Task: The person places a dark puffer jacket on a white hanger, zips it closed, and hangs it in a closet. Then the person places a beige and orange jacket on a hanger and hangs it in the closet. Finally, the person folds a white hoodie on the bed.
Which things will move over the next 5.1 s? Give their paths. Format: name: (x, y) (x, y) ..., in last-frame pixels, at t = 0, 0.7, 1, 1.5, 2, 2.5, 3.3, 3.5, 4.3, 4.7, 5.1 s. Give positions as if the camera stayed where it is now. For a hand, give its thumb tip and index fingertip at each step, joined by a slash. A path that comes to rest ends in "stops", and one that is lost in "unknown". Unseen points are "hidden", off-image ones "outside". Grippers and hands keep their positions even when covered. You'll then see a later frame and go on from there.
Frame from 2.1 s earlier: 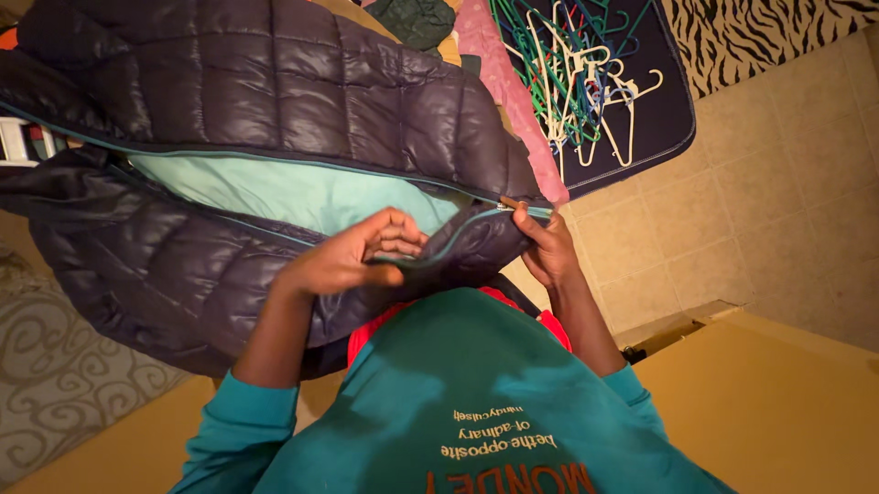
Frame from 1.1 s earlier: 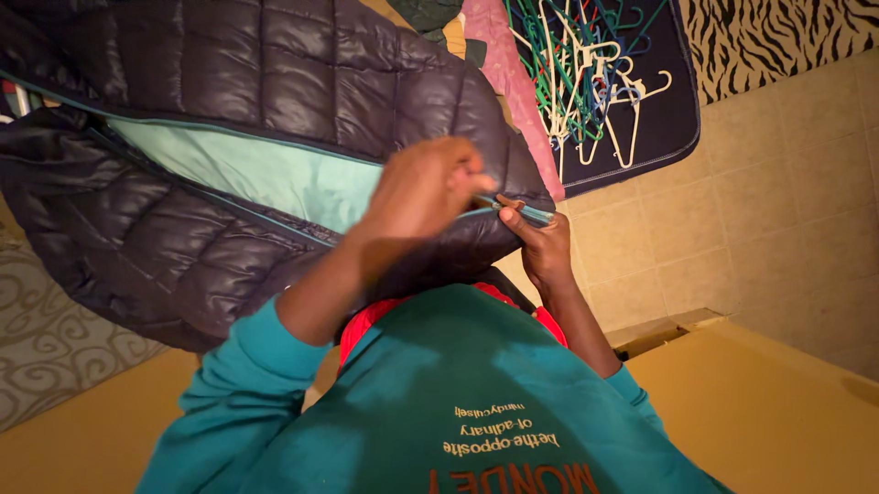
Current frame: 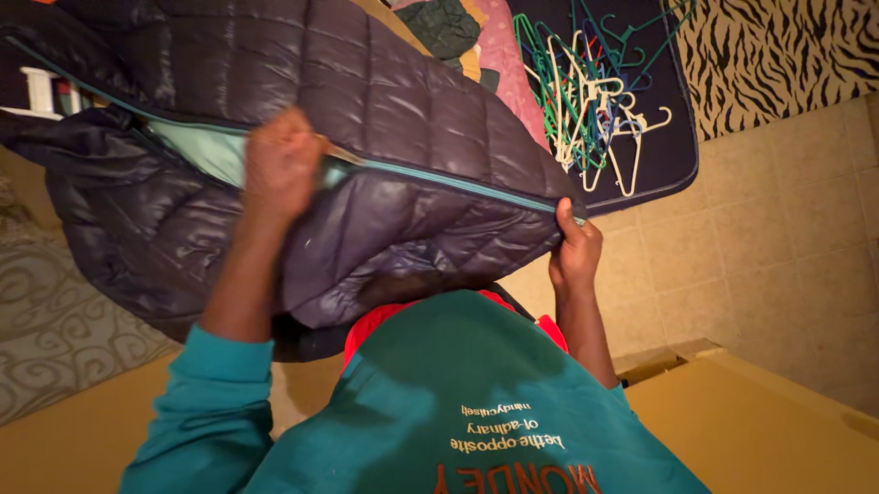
dark purple puffer jacket on a white hanger: (302, 172) (256, 174) (240, 187) (194, 198) (187, 196) (229, 184) (185, 330) (218, 412) outside outside outside
left hand: (327, 139)/(313, 152) (291, 151)/(281, 170) (114, 134)/(111, 157) (137, 173)/(118, 199) outside (69, 121)/(75, 108) (74, 466)/(31, 412) outside outside outside outside
right hand: (566, 202)/(554, 198) (343, 179)/(362, 156) (378, 176)/(402, 164) (228, 201)/(196, 131) (188, 175)/(191, 161) (190, 213)/(204, 185) (162, 359)/(94, 326) (192, 465)/(125, 455) outside outside outside

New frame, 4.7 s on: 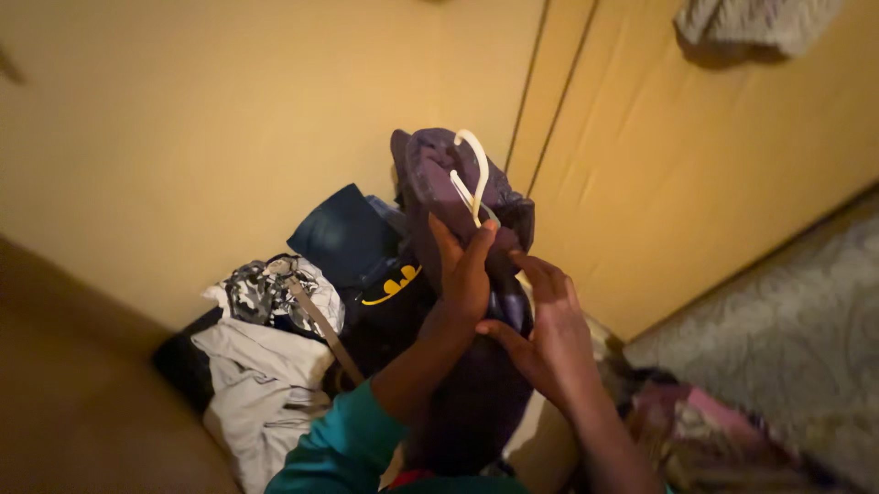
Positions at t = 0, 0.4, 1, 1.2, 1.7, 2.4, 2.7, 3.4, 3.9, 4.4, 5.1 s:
dark purple puffer jacket on a white hanger: (467, 309) (549, 272) (537, 230) (529, 226) (543, 198) (544, 156) (516, 181) (489, 148) (521, 107) (528, 141) (523, 141)
left hand: (492, 230)/(454, 204) (566, 222)/(503, 179) (470, 163)/(458, 116) (436, 128)/(430, 119) (491, 106)/(488, 75) (444, 162)/(427, 175) (428, 146)/(419, 166) (365, 83)/(347, 105) outside (503, 39)/(485, 51) (486, 49)/(465, 79)
right hand: (488, 325)/(518, 270) (581, 229)/(605, 180) (581, 152)/(594, 130) (563, 139)/(578, 108) (553, 73)/(552, 86) (555, 51)/(545, 50) (533, 158)/(512, 80) (513, 94)/(521, 64) (549, 3)/outside (539, 44)/(534, 38) (556, 66)/(545, 63)

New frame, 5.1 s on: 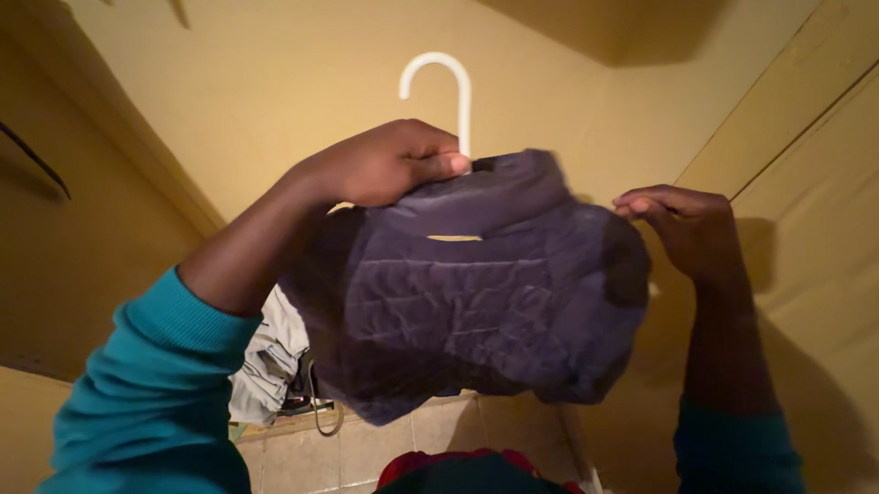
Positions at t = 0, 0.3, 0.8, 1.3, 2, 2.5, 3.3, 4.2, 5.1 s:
dark purple puffer jacket on a white hanger: (467, 288) (441, 296) (469, 227) (526, 201) (535, 189) (587, 164) (606, 146) (709, 15) (709, 15)
left hand: (464, 163)/(442, 183) (452, 152)/(433, 178) (381, 28)/(364, 6) (464, 81)/(437, 47) (459, 49)/outside (483, 42)/outside (528, 21)/outside outside (489, 164)/(461, 113)
right hand: (623, 215)/(621, 202) (544, 246)/(575, 203) (568, 108)/(615, 125) (605, 33)/(651, 65) outside outside outside outside (466, 129)/(481, 89)

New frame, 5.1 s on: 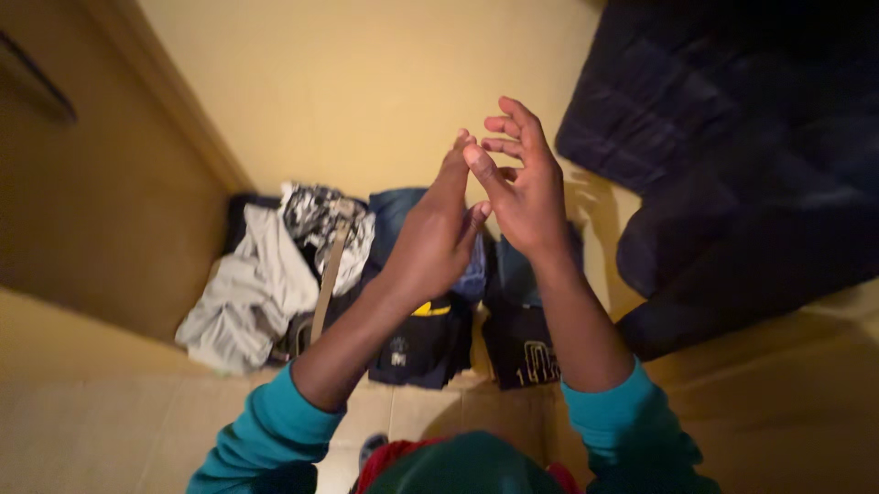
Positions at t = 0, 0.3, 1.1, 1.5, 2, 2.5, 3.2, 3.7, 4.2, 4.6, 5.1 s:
left hand: (485, 206)/(463, 136) (436, 284)/(409, 233) (125, 468)/(75, 457) outside outside outside outside outside outside unknown
right hand: (468, 155)/(502, 103) (413, 245)/(422, 213) (105, 462)/(106, 422) outside outside outside outside outside outside outside unknown

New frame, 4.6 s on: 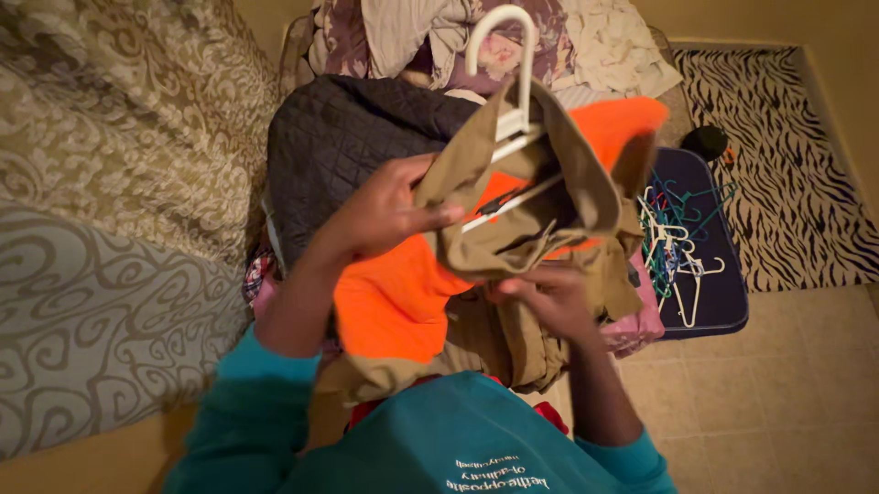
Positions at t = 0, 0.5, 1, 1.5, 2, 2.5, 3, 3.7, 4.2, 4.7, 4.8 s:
beige and orange jacket on a white hanger: (494, 268) (444, 296) (393, 323) (352, 445) outside outside outside outside hidden outside outside
left hand: (456, 211)/(468, 178) (347, 238)/(333, 193) (191, 263)/(177, 228) outside outside unknown
right hand: (514, 277)/(508, 283) (491, 206)/(530, 195) (345, 262)/(373, 236) outside/(165, 485) outside outside outside unknown

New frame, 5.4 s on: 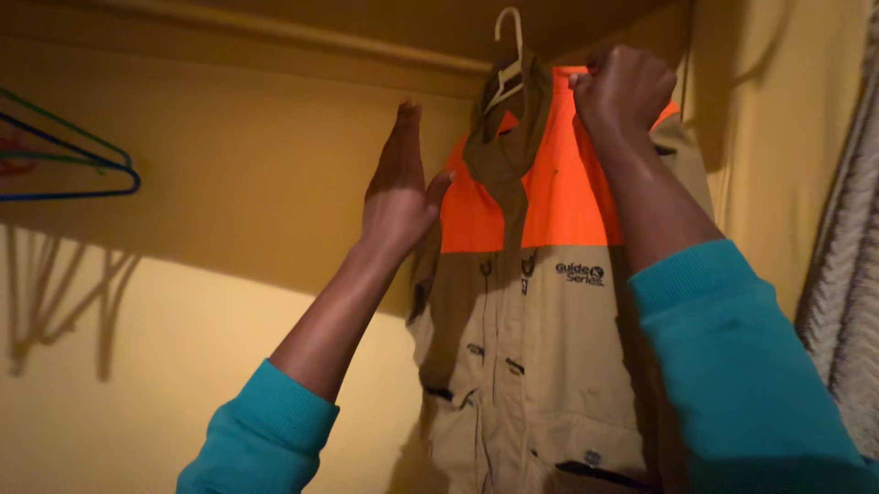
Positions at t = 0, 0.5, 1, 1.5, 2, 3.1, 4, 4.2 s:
beige and orange jacket on a white hanger: (549, 288) (524, 288) (502, 290) (495, 217) (495, 217) (495, 217) hidden hidden
left hand: (449, 176)/(410, 108) (418, 194)/(381, 128) (391, 209)/(351, 150) (366, 228)/(334, 176) (369, 245)/(337, 198) (273, 395)/(200, 384) outside outside
right hand: (577, 76)/(595, 67) (537, 93)/(537, 89) (488, 122)/(490, 99) (365, 187)/(382, 138) (360, 221)/(368, 185) (238, 372)/(218, 335) outside outside

